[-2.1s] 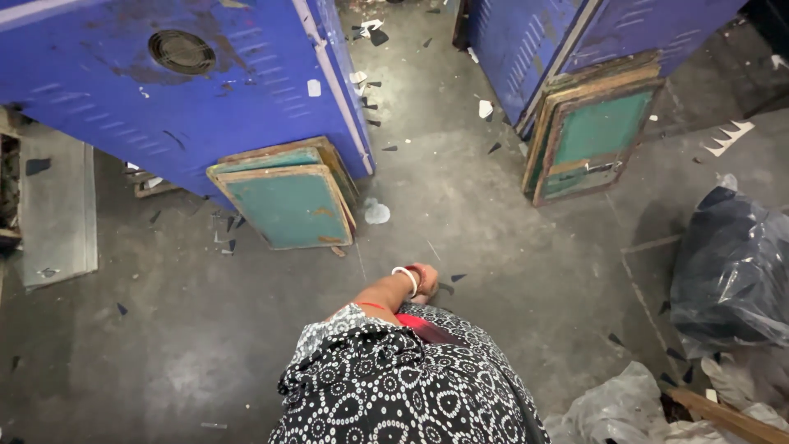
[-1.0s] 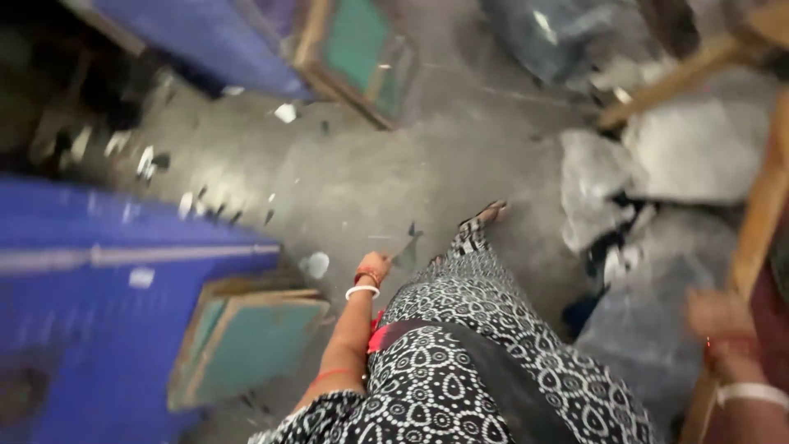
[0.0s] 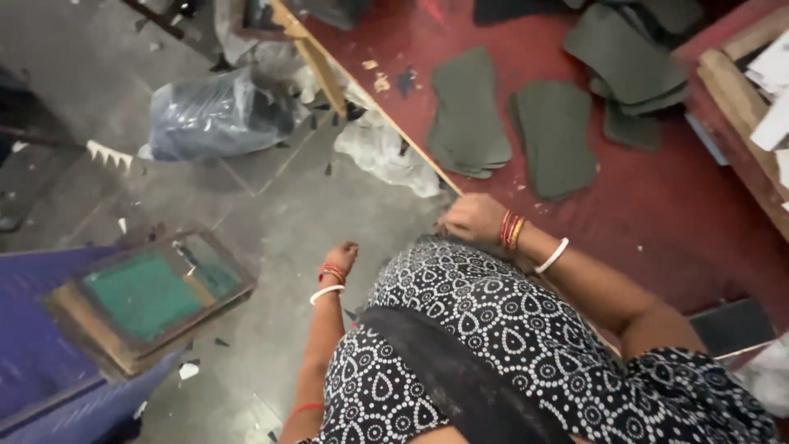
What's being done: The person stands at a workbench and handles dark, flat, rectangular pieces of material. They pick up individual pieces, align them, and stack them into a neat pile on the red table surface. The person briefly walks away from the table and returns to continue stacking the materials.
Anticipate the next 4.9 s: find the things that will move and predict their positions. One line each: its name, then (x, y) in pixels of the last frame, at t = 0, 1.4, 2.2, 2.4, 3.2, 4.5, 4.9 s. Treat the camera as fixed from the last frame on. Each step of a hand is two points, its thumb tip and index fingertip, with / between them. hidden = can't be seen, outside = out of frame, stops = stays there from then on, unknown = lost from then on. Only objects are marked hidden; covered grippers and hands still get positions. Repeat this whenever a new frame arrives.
stack of dark green fabric pieces: (623, 55) (444, 97) (413, 121) (401, 127) (411, 137) (424, 144) (406, 139)
black fabric piece: hidden (448, 22) (424, 37) (417, 53) (427, 113) (444, 71) (428, 101)
dark green fabric piece: hidden (437, 98) (410, 106) (404, 120) (583, 160) hidden hidden
dark green fabric piece: hidden hidden hidden hidden hidden (433, 136) (570, 152)
left hand: (357, 247)/(356, 245) (445, 73)/(503, 81) (411, 154)/(434, 136) (402, 162)/(423, 143) (406, 165)/(431, 159) (423, 162)/(447, 156) (412, 166)/(452, 142)
right hand: (455, 224)/(453, 219) (449, 179)/(476, 119) (441, 137)/(458, 98) (425, 145)/(445, 112) (471, 149)/(505, 114) (472, 157)/(484, 145) (492, 148)/(510, 132)

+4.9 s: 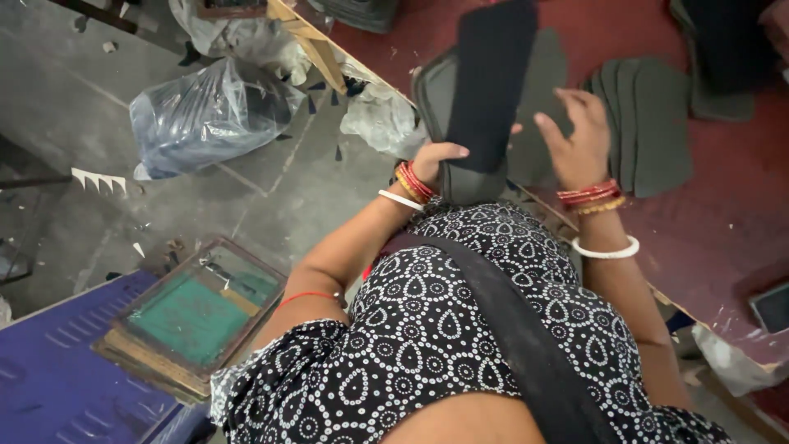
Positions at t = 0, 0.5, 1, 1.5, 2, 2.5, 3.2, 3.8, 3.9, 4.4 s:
stack of dark green fabric pieces: (454, 123) (454, 115) (472, 115) (452, 117) (457, 112) (479, 111) (453, 107) (468, 102) (476, 105) (470, 99)
black fabric piece: (491, 86) (617, 86) (704, 39) (704, 39) (704, 39) (704, 39) (704, 39) hidden hidden hidden
dark green fabric piece: hidden (459, 114) (481, 112) (506, 112) (644, 111) hidden hidden hidden hidden hidden
dark green fabric piece: hidden hidden hidden hidden hidden (486, 111) (641, 109) hidden hidden hidden
dark green fabric piece: hidden hidden hidden hidden hidden hidden (460, 107) (670, 79) (656, 106) (656, 106)
left hand: (461, 150)/(499, 119) (456, 134)/(489, 96) (470, 139)/(491, 123) (456, 128)/(471, 124) (457, 128)/(470, 113) (456, 102)/(493, 101) (449, 120)/(460, 115) (448, 97)/(480, 97) (451, 95)/(489, 95) (458, 99)/(489, 99)
right hand: (541, 119)/(560, 99) (628, 110)/(647, 95) (506, 122)/(515, 102) (518, 108)/(522, 100) (511, 123)/(532, 118) (500, 139)/(512, 126) (549, 117)/(555, 103) (609, 117)/(616, 106) (542, 126)/(552, 114) (489, 133)/(505, 104)

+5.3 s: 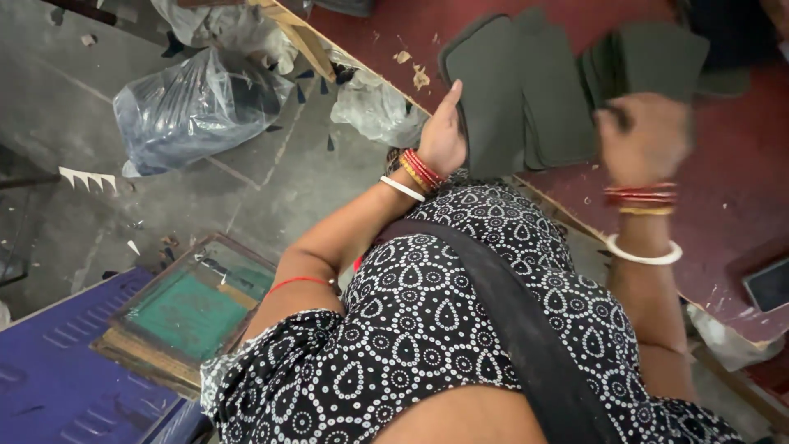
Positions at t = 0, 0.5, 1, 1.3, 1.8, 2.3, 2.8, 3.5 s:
stack of dark green fabric pieces: (487, 94) (476, 93) (479, 104) (482, 89) (558, 96) (558, 96) (558, 96) hidden
black and green fabric piece: hidden hidden (500, 101) (697, 50) hidden hidden hidden hidden
bunch of green and black fabric pieces: hidden hidden hidden hidden hidden outside (554, 57) (563, 75)
left hand: (460, 95)/(484, 82) (472, 107)/(486, 88) (473, 107)/(481, 103) (473, 84)/(474, 79) (446, 102)/(447, 86) (390, 125)/(393, 116) (485, 74)/(489, 16) (462, 79)/(503, 68)
right hand: (600, 122)/(613, 112) (517, 113)/(518, 94) (529, 121)/(545, 119) (655, 118)/(674, 106) (624, 8)/outside outside (589, 54)/(578, 40) (625, 76)/(621, 57)

